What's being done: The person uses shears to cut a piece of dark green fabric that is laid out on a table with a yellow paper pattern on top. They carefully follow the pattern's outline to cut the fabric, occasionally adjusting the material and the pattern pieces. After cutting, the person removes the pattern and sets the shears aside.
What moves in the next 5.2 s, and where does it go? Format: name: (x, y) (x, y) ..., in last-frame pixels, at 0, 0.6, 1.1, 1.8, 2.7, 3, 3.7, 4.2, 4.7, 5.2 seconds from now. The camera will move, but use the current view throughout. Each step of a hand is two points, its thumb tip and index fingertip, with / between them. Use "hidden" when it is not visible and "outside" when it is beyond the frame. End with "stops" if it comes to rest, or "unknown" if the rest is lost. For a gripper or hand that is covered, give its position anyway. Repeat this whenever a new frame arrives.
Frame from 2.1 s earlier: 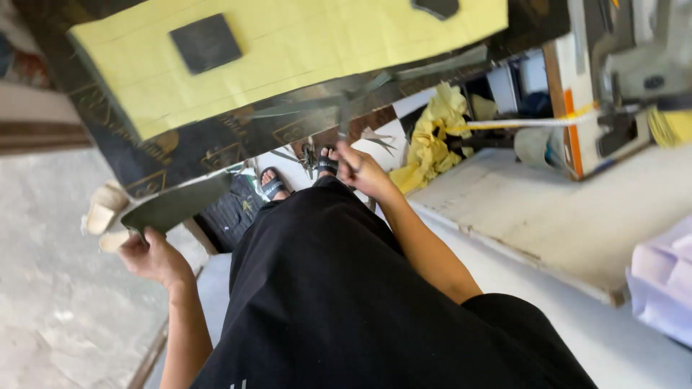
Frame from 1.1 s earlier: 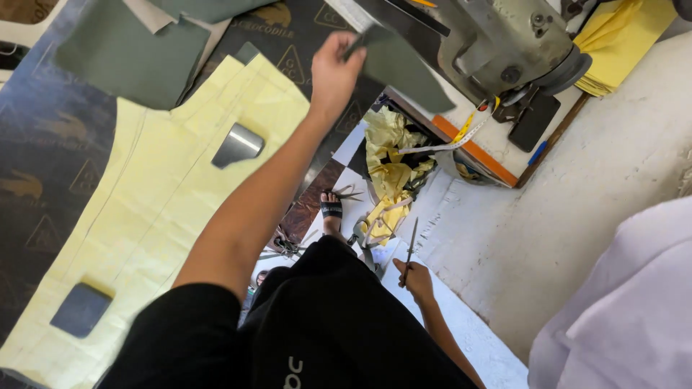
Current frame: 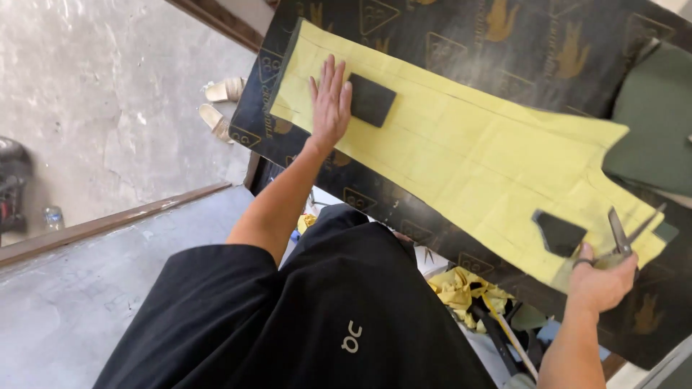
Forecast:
metal tailor's shears: (623, 247) (624, 250) (323, 183) (242, 122) (243, 119) (242, 109) (244, 96) (250, 82) (242, 66) (248, 60)
left hand: (348, 90)/(344, 65) (293, 62)/(283, 38) (252, 100)/(257, 100) (256, 99)/(261, 106) (255, 99)/(258, 107) (255, 100)/(258, 107) (262, 83)/(270, 91) (265, 72)/(272, 83) (267, 76)/(271, 85) (269, 77)/(272, 86)
right hand: (587, 248)/(634, 256) (590, 247)/(638, 261) (317, 210)/(325, 208) (227, 143)/(241, 147) (227, 139)/(241, 149) (229, 125)/(242, 138) (233, 113)/(245, 129) (239, 97)/(250, 116) (234, 82)/(244, 109) (239, 76)/(249, 102)

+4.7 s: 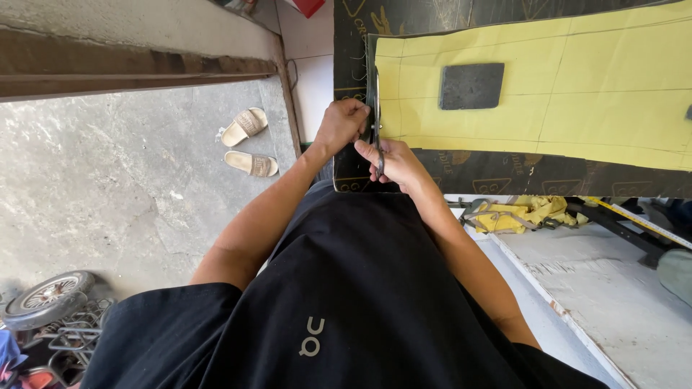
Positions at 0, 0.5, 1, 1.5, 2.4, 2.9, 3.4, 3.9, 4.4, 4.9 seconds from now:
metal tailor's shears: (377, 125) (376, 115) (376, 104) (377, 92) (406, 139) (534, 193) outside outside stops
square dark metal weight: (471, 86) (471, 86) (471, 86) (471, 86) (471, 86) (471, 86) (472, 77) outside outside outside
thin green fabric strip: (370, 84) (370, 85) (369, 86) (368, 87) (286, 182) hidden hidden hidden hidden hidden
left hand: (365, 111)/(370, 117) (365, 111)/(369, 116) (362, 112)/(368, 117) (362, 109)/(366, 122) (289, 186)/(285, 185) (310, 150)/(308, 147) (526, 100)/(491, 75) (627, 8)/outside (689, 25)/outside (690, 38)/outside
right hand: (357, 140)/(368, 159) (355, 131)/(367, 148) (354, 115)/(367, 137) (357, 100)/(368, 122) (382, 171)/(398, 175) (523, 227)/(530, 224) outside outside outside outside

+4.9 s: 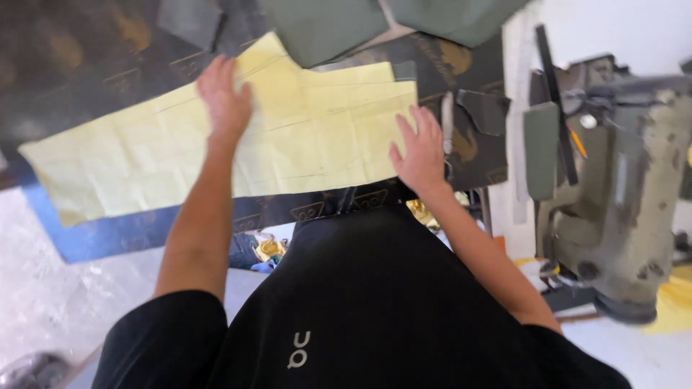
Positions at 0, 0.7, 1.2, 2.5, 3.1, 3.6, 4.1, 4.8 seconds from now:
metal tailor's shears: (448, 138) (443, 132) (453, 126) (463, 141) (465, 136) (470, 128) (465, 134) (472, 129)
yellow paper trouser pattern: (243, 146) (233, 134) (253, 140) (301, 158) (330, 158) stops
left hand: (247, 87)/(233, 62) (174, 182)/(142, 176) (378, 147)/(364, 124) (413, 148)/(408, 130) (412, 150)/(406, 132) (412, 150)/(406, 132) (413, 151)/(407, 132) (451, 97)/(451, 74)
right hand: (396, 142)/(402, 116) (426, 141)/(451, 126) (451, 135)/(452, 125) (474, 172)/(469, 149) (479, 163)/(487, 156) (486, 152)/(485, 146) (484, 155)/(486, 149) (482, 155)/(501, 129)

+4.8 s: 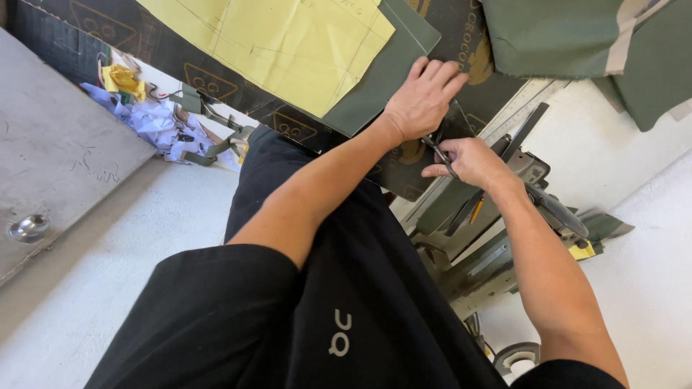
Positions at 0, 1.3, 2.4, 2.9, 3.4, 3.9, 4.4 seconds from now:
metal tailor's shears: (436, 147) (421, 128) stops
yellow paper trouser pattern: (281, 43) outside outside outside outside outside outside
left hand: (442, 101)/(462, 78) outside outside (213, 68)/(201, 47) outside outside outside
right hand: (421, 175)/(454, 167) (329, 53)/(350, 54) (347, 167)/(372, 157) (278, 53)/(264, 47) (266, 62)/(279, 59) (173, 3)/outside (177, 2)/outside

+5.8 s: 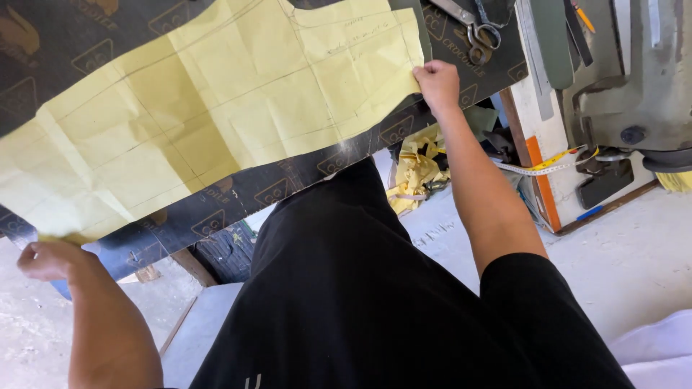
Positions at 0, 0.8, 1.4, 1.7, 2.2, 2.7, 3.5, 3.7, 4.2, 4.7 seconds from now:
yellow paper trouser pattern: (211, 113) (211, 64) (240, 89) (240, 91) (218, 102) (258, 101) (377, 66) (391, 68) (423, 41) outside
left hand: (32, 247)/(27, 239) (106, 106)/(19, 99) (322, 151)/(328, 141) (210, 107)/(179, 88) (151, 128)/(130, 119) (279, 123)/(255, 101) (399, 99)/(388, 25) (374, 49)/(369, 36) (396, 54)/(385, 66) (401, 38)/(386, 32)
right hand: (414, 68)/(414, 78) (358, 108)/(353, 98) (343, 127)/(337, 124) (335, 119)/(334, 126) (312, 131)/(315, 135) (305, 115)/(304, 114) (415, 77)/(399, 60) (441, 3)/outside (444, 17)/(445, 23) outside

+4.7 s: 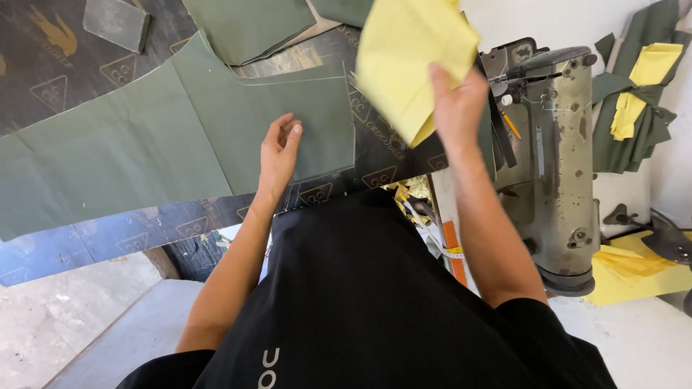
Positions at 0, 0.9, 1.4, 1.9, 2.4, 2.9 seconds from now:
yellow paper trouser pattern: (416, 59) (433, 27) (429, 10) outside outside (437, 65)
left hand: (298, 128)/(292, 116) outside outside outside outside (377, 19)/(379, 26)
right hand: (428, 63)/(431, 58) (395, 84)/(420, 53) (450, 43)/(441, 62) (545, 31)/(563, 43) (525, 32)/(540, 35) (432, 142)/(432, 134)

